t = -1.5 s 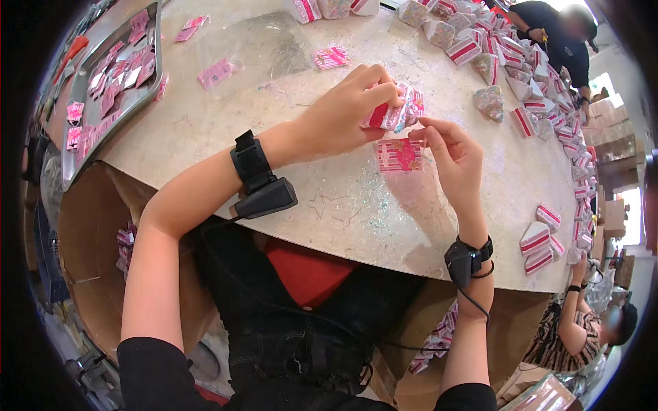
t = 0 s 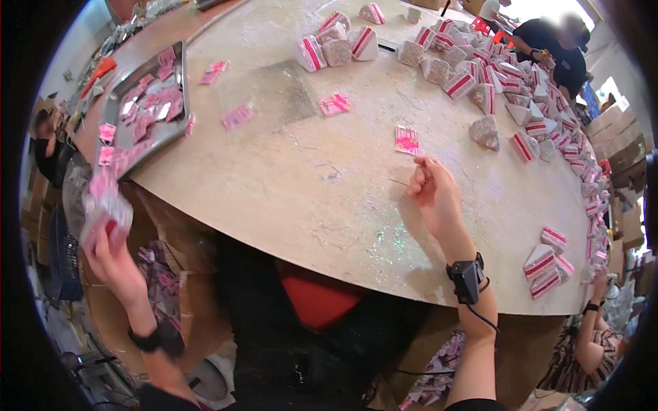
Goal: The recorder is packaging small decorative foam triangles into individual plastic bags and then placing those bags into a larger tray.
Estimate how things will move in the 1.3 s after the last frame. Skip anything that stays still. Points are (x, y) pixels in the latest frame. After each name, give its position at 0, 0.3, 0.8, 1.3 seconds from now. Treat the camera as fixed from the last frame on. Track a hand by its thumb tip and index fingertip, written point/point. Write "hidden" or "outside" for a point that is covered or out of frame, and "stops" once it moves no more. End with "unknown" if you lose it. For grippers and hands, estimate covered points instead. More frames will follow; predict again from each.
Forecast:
foam triangle in clear bag with pink header: (106, 213) (141, 259) hidden hidden
left hand: (98, 232)/(97, 219) (112, 267)/(112, 253) (337, 86)/(348, 98) (437, 55)/(431, 59)
right hand: (430, 159)/(415, 160) (465, 152)/(449, 150) (442, 155)/(424, 156) (374, 258)/(356, 227)

